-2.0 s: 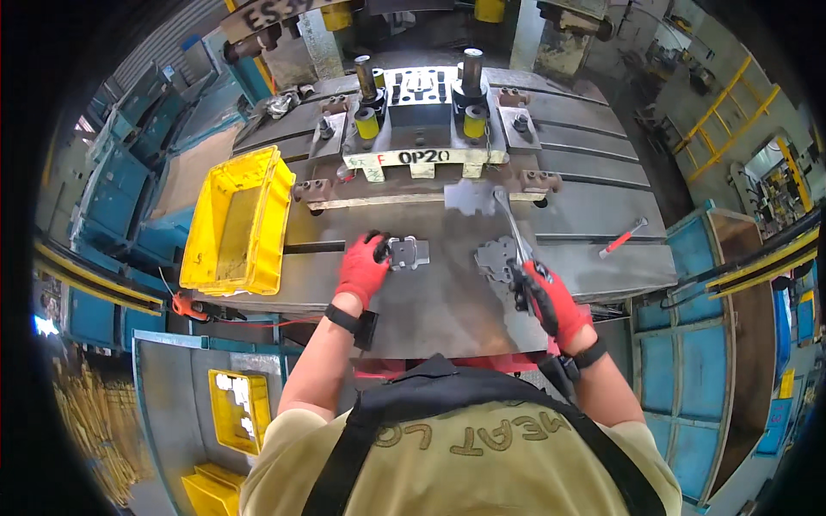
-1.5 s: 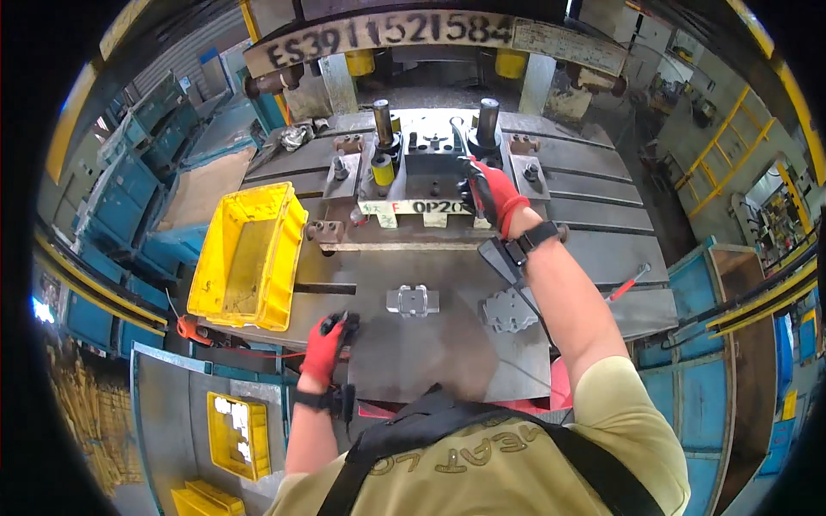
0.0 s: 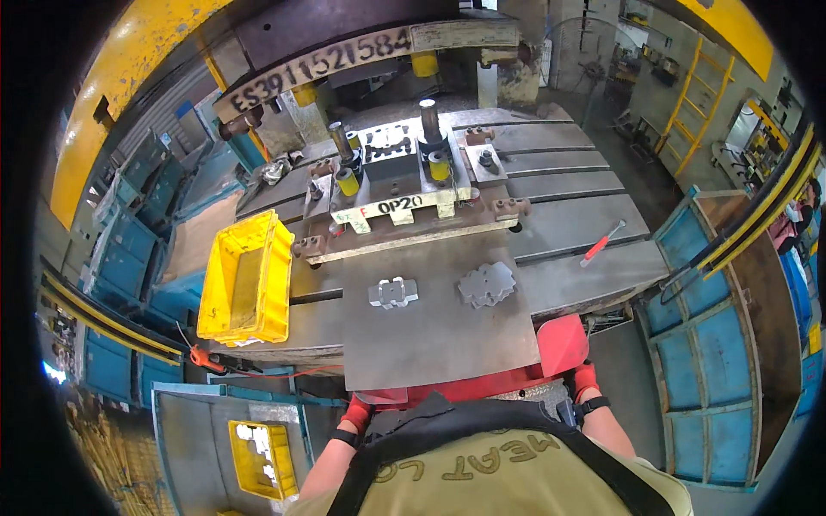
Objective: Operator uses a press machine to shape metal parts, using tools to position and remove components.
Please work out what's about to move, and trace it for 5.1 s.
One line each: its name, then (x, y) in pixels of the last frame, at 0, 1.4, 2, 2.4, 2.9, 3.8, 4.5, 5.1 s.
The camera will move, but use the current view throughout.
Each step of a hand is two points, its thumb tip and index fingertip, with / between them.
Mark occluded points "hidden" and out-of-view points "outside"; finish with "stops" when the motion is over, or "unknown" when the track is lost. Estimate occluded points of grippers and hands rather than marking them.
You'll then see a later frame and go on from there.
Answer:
long metal pliers with red handles: hidden (536, 291) (527, 314) (525, 317) (508, 277) (428, 164) (512, 203) hidden
notched sheet metal plate: (387, 138) (387, 138) (380, 122) (386, 232) (402, 295) (392, 293) stops
notched sheet metal plate: hidden hidden (491, 293) (488, 282) (458, 250) (392, 143) stops
left hand: (389, 391)/(393, 386) (357, 159)/(361, 158) (362, 124)/(364, 121) (358, 236)/(363, 231) (396, 300)/(383, 282) (337, 391)/(339, 391) (386, 412)/(381, 400) (394, 400)/(393, 385)
right hand: (577, 360)/(580, 360) (545, 329)/(556, 312) (537, 349)/(535, 350) (545, 341)/(535, 353) (530, 300)/(525, 311) (440, 165)/(437, 180) (528, 217)/(520, 213) (574, 359)/(575, 359)

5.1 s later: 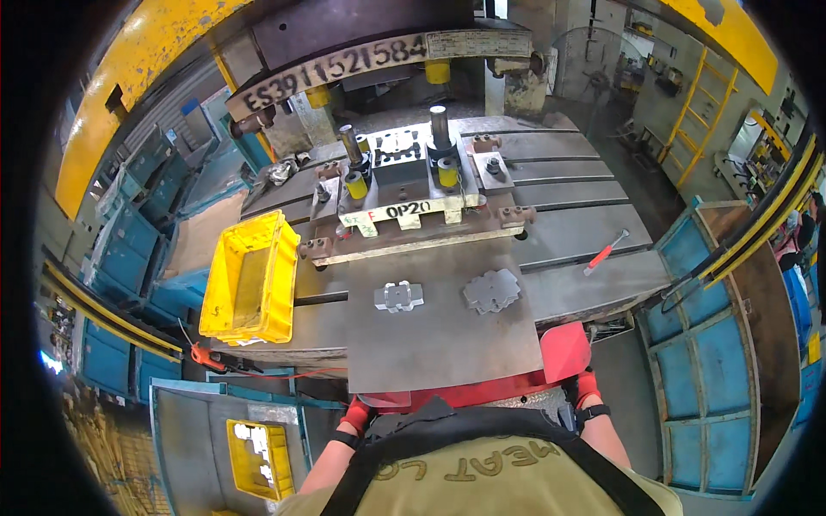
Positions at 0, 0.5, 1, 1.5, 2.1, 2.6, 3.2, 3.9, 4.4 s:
long metal pliers with red handles: hidden hidden hidden (595, 288) (549, 313) (528, 323) (529, 312) (443, 170) (432, 166)
notched sheet metal plate: (398, 142) (398, 142) (398, 142) (398, 142) (398, 142) (377, 130) (395, 293) (404, 298) (402, 295)
notched sheet metal plate: hidden hidden hidden hidden hidden (495, 297) (489, 280) (409, 147) (404, 148)
left hand: (395, 403)/(394, 388) (389, 390)/(388, 379) (379, 400)/(379, 386) (347, 207)/(353, 205) (382, 146)/(382, 147) (371, 138)/(368, 137) (374, 304)/(379, 311) (414, 323)/(399, 286) (334, 373)/(340, 374)
right hand: (576, 368)/(577, 368) (583, 356)/(586, 359) (582, 359)/(581, 367) (593, 317)/(604, 310) (554, 346)/(556, 342) (539, 354)/(541, 354) (548, 340)/(544, 353) (461, 184)/(458, 200) (439, 182)/(442, 189)

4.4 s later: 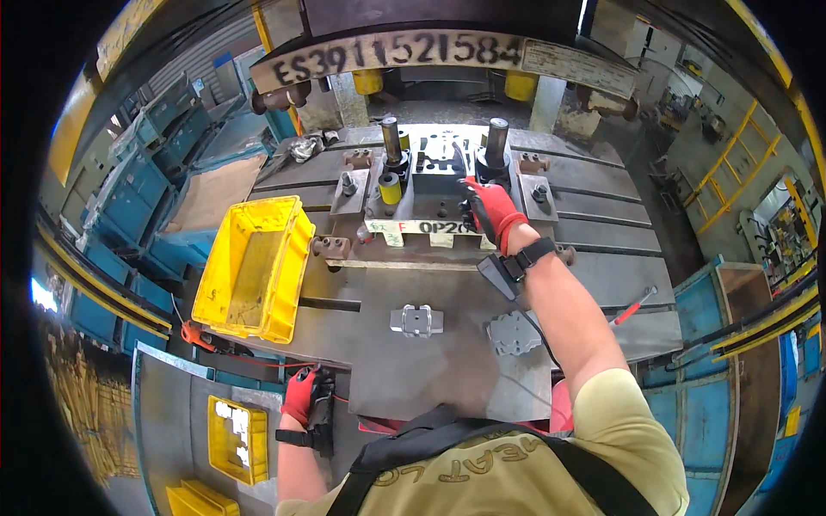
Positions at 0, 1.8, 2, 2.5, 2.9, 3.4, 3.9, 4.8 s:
long metal pliers with red handles: (469, 174) hidden hidden (568, 325) (543, 346) (536, 357) (540, 355) (551, 334)
notched sheet metal plate: (440, 147) hidden (438, 143) (438, 143) (430, 153) (402, 251) (408, 305) (420, 314)
notched sheet metal plate: hidden hidden hidden hidden hidden (510, 322) (510, 322) (510, 297)
left hand: (326, 370)/(332, 371) (383, 391)/(388, 386) (357, 397)/(358, 392) (401, 151)/(410, 152) (415, 154)/(413, 152) (379, 246)/(384, 236) (387, 302)/(390, 288) (409, 320)/(402, 296)
right hand: (473, 194)/(474, 200) (575, 391)/(577, 395) (583, 401)/(583, 405) (566, 360)/(572, 350) (543, 382)/(547, 370) (539, 387)/(539, 392) (548, 386)/(550, 390) (558, 368)/(558, 366)

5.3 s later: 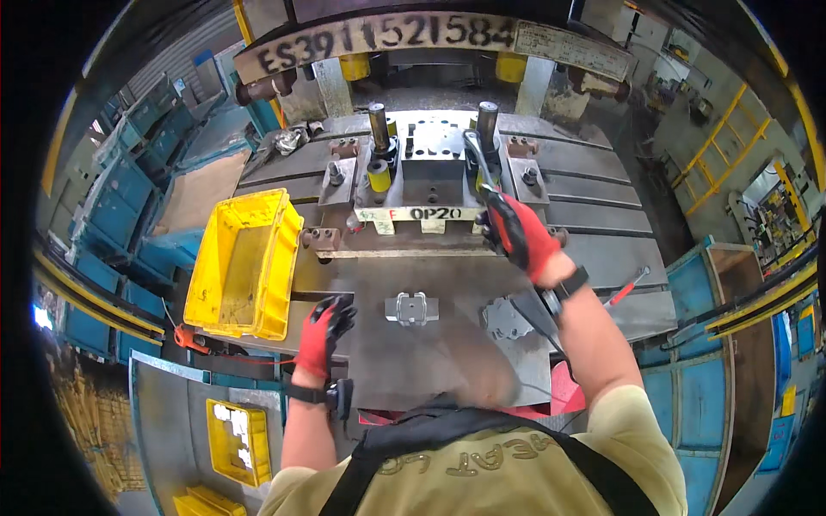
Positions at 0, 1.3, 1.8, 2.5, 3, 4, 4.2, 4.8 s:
long metal pliers with red handles: (484, 174) hidden hidden hidden (583, 316) (539, 343) stops
notched sheet metal plate: (440, 137) (427, 125) (427, 125) (427, 125) (427, 125) (398, 205) (374, 284) (401, 286)
left hand: (344, 308)/(352, 298) (370, 393)/(379, 390) (378, 382)/(382, 374) (366, 389)/(369, 388) (357, 173)/(367, 172) (370, 189)/(375, 185) (353, 276)/(358, 274) (385, 291)/(386, 278)
right hand: (507, 200)/(494, 210) (594, 395)/(589, 396) (575, 377)/(574, 380) (568, 385)/(569, 390) (580, 345)/(584, 340) (541, 379)/(545, 387) (546, 371)/(552, 378) (551, 373)/(557, 378)

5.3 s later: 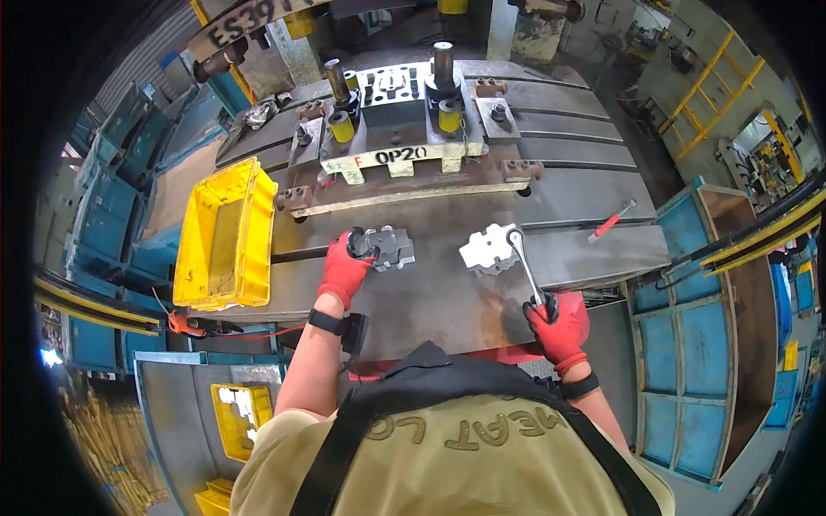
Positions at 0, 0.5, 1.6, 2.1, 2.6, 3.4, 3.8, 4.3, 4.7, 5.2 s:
long metal pliers with red handles: (530, 276) (539, 276) (526, 280) (523, 281) (531, 271) (516, 277) (542, 276) (549, 275) stops
notched sheet metal plate: (490, 246) (490, 246) (499, 246) (499, 245) (501, 235) (497, 239) (502, 233) (528, 233) (533, 234) (537, 231)
left hand: (381, 260)/(366, 235) (388, 259)/(371, 231) (392, 278)/(395, 232) (426, 268)/(419, 233) (427, 290)/(425, 270) (476, 255)/(479, 251) (471, 239)/(475, 246) (476, 247)/(474, 242) (479, 252)/(473, 244) (477, 264)/(457, 232)
right hand: (534, 316)/(543, 321) (549, 309)/(553, 312) (540, 313)/(538, 318) (538, 311)/(536, 313) (540, 307)/(533, 312) (528, 320)/(530, 316) (549, 316)/(539, 319) (556, 312)/(538, 314) stops

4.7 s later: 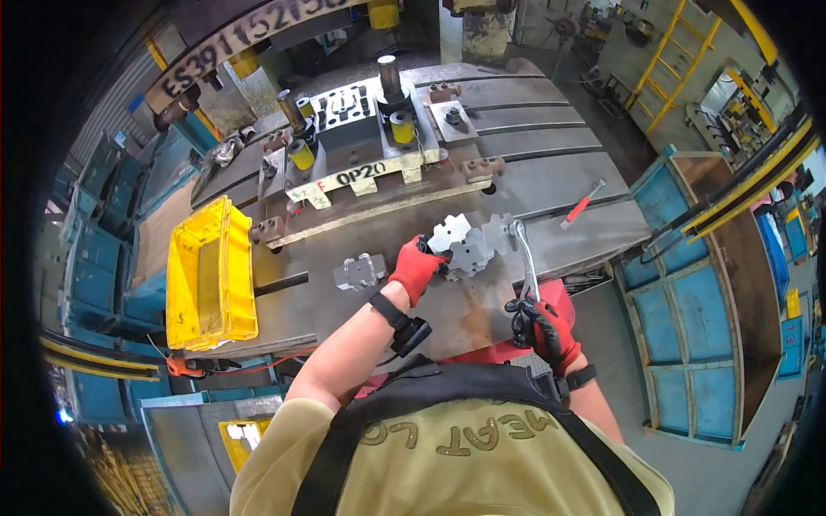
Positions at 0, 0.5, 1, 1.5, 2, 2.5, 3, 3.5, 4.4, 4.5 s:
long metal pliers with red handles: (530, 271) (530, 271) (542, 266) (537, 265) (391, 140) (369, 128) (599, 206) hidden hidden hidden
notched sheet metal plate: (502, 232) (506, 229) (526, 219) (518, 217) (342, 110) (338, 111) (341, 106) (341, 106) hidden hidden
left hand: (456, 258)/(449, 250) (457, 270)/(432, 241) (448, 291)/(452, 275) (456, 259)/(445, 231) (330, 308)/(323, 293) (319, 386)/(319, 384) (362, 386)/(369, 384) (375, 381)/(374, 362) (387, 357)/(380, 339) (387, 363)/(380, 344)
right hand: (541, 308)/(523, 312) (546, 304)/(524, 312) (560, 298)/(532, 311) (558, 299)/(528, 314) (415, 151)/(413, 173) (380, 142)/(382, 155) (585, 238)/(583, 232) (561, 315)/(558, 320) (570, 302)/(568, 306) (570, 302)/(566, 306)

